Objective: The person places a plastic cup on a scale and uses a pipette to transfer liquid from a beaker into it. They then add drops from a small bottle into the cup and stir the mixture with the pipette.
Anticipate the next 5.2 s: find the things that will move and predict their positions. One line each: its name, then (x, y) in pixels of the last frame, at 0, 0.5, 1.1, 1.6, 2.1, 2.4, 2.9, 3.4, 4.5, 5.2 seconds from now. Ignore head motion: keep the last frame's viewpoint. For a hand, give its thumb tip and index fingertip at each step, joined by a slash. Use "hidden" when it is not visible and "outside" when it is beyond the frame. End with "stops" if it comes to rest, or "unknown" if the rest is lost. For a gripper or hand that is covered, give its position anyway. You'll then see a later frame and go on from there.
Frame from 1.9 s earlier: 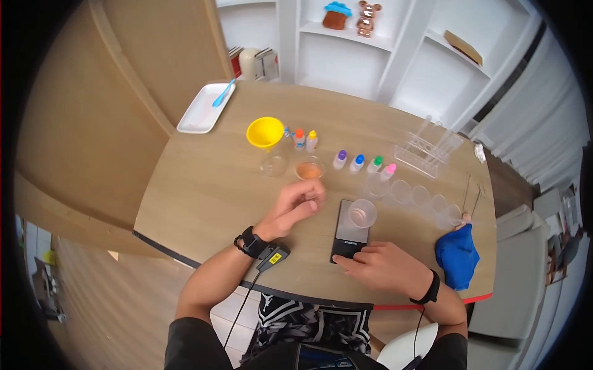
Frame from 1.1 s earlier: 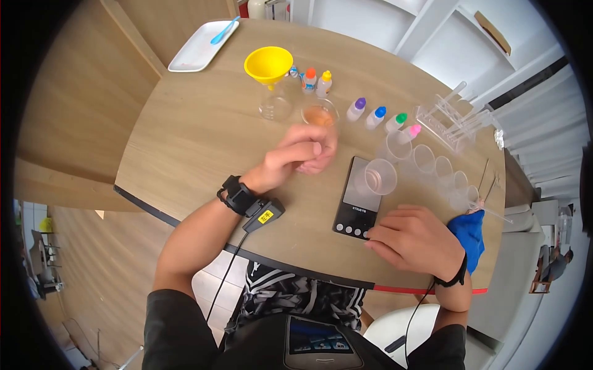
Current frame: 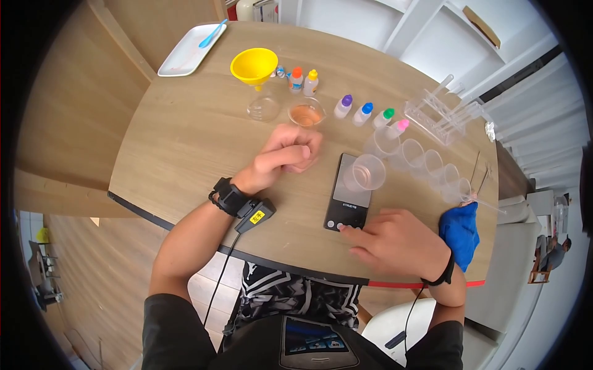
clear plastic cup: (366, 173) (366, 173) (366, 173) (366, 173) (366, 173) (354, 167) (350, 127) stops
clear test tube: hidden hidden hidden hidden hidden (314, 151) (307, 136) (343, 134) (442, 192) (423, 190)
left hand: (309, 154)/(292, 160) (307, 154)/(294, 162) (308, 154)/(292, 161) (308, 155)/(292, 161) (311, 158)/(297, 164) (310, 159)/(293, 166) (304, 156)/(290, 165) (310, 166)/(296, 171) (300, 134)/(313, 108) (312, 137)/(313, 106)
right hand: (359, 249)/(353, 234) (369, 227)/(392, 232) (357, 229)/(382, 229) (362, 228)/(383, 228) (372, 194)/(362, 152) (365, 183)/(341, 150) (350, 146)/(331, 114) (382, 156)/(373, 150) (460, 178)/(447, 169) (431, 178)/(421, 170)

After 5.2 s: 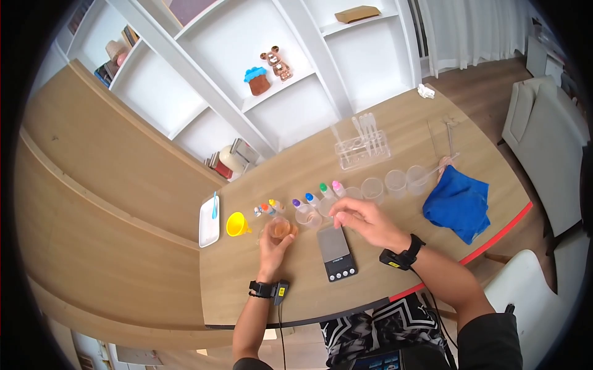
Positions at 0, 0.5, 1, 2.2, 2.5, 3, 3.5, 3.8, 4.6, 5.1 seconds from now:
glass beaker of orange liquid: (280, 228) (281, 234) (300, 237) (303, 236) (302, 236) (303, 236) (304, 236) (304, 236) (289, 238) (276, 232)
clear test tube: (341, 226) (329, 237) stops
left hand: (292, 236)/(282, 219) (295, 248)/(283, 223) (312, 255)/(304, 224) (308, 252)/(304, 223) (307, 252)/(303, 223) (307, 252)/(304, 224) (308, 253)/(304, 223) (308, 253)/(304, 223) (299, 249)/(292, 224) (289, 242)/(280, 223)
right hand: (337, 217)/(332, 216) (333, 242)/(330, 237) stops

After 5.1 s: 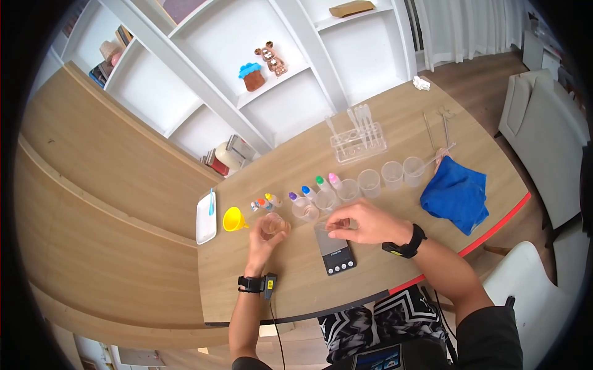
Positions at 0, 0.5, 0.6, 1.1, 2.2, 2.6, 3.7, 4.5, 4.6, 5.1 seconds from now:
clear test tube: (329, 227) (324, 225) (322, 226) (322, 230) (279, 228) (288, 235) (297, 232) stops
dropper bottle with green collar: (322, 184) (322, 184) (322, 184) (322, 184) (315, 195) (316, 228) (322, 231) (329, 226) (329, 225) (323, 228)
green bottle cap: (320, 179) (320, 179) (320, 179) (320, 179) (311, 186) (306, 223) (304, 229) (354, 228) (358, 227) hidden
left hand: (286, 235)/(277, 217) (277, 241)/(266, 217) (292, 248)/(284, 223) (321, 247)/(323, 243) (291, 240)/(288, 234) (300, 246)/(295, 245) (305, 246)/(311, 235) (306, 244)/(311, 241) (306, 243)/(309, 242) (302, 244)/(308, 237)
right hand: (332, 237)/(331, 229) (330, 232)/(328, 225) (329, 235)/(325, 227) (329, 232)/(322, 220) (297, 195)/(298, 188) (293, 231)/(293, 224) (300, 235)/(291, 231) (352, 233)/(345, 229) (357, 234)/(350, 227) (306, 243)/(293, 229)

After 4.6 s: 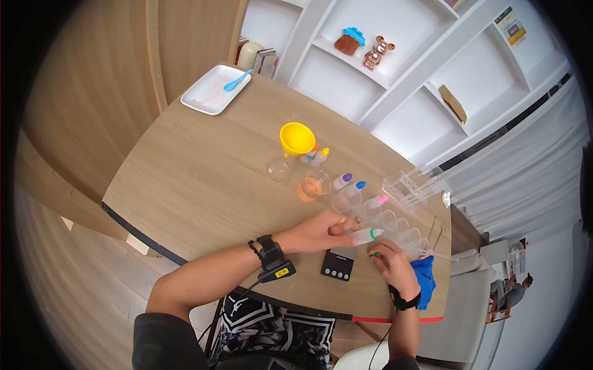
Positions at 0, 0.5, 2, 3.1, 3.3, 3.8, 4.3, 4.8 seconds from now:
clear test tube: (351, 222) (352, 222) (350, 225) (352, 221) (351, 220) (345, 213) (339, 218) (335, 217)
dropper bottle with green collar: (363, 236) (363, 236) (393, 227) (360, 234) (359, 234) (356, 226) (350, 230) (344, 234)
green bottle cap: (375, 254) hidden (373, 253) (377, 256) (377, 250) (376, 224) (376, 229) (371, 235)
left hand: (355, 241)/(349, 239) (354, 240)/(356, 235) (355, 231)/(351, 245) (356, 238)/(351, 234) (356, 238)/(354, 232) (352, 231)/(354, 224) (348, 233)/(351, 228) (344, 234)/(345, 232)
right hand: (373, 260)/(373, 251) (364, 244)/(369, 224) (383, 237)/(392, 216) (376, 262)/(374, 255) (388, 252)/(389, 245) (379, 231)/(379, 219) (378, 225)/(385, 221) (374, 230)/(385, 232)

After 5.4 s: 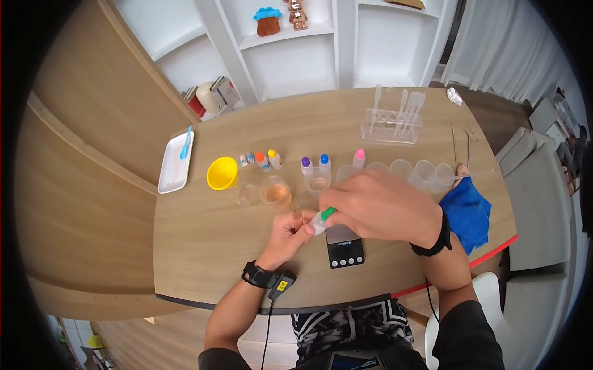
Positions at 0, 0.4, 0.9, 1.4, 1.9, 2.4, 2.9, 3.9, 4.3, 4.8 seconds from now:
clear test tube: (297, 216) (301, 215) (303, 215) (303, 215) (303, 215) (302, 214) (303, 216) (305, 219) (307, 217) (310, 219)
dropper bottle with green collar: (319, 223) (324, 216) (343, 155) (342, 161) stops
green bottle cap: (327, 214) (330, 200) (344, 147) (343, 157) stops
thin clear stirring rod: (471, 174) (471, 174) (471, 174) (471, 174) (471, 174) (471, 174) (461, 177) (409, 192) (345, 205) (341, 197)
left hand: (311, 227)/(320, 221) (311, 227)/(322, 219) (315, 227)/(324, 225) (316, 226)/(323, 228) (312, 225)/(324, 229) (311, 225)/(323, 229) (310, 223)/(320, 231) (307, 224)/(316, 240) stops
right hand: (337, 217)/(339, 208) (339, 203)/(333, 194) (356, 150)/(346, 142) (355, 156)/(350, 158) (356, 157)/(351, 159) (355, 157)/(349, 156) (504, 121)/(504, 122) (492, 156)/(470, 161) (377, 160)/(376, 164) (384, 157)/(386, 161)

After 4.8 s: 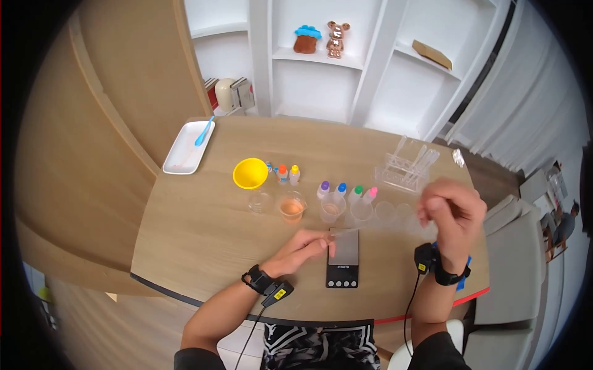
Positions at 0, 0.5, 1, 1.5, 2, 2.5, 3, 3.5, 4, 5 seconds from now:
thin clear stirring rod: (375, 223) (337, 224) hidden hidden hidden (347, 229) hidden hidden hidden hidden
right hand: (423, 199)/(422, 202) (347, 232)/(361, 230) (349, 229)/(356, 224) (353, 226)/(361, 226) (355, 225)/(365, 225) (358, 223)/(363, 226) (353, 228)/(362, 227) (352, 230)/(362, 230) stops

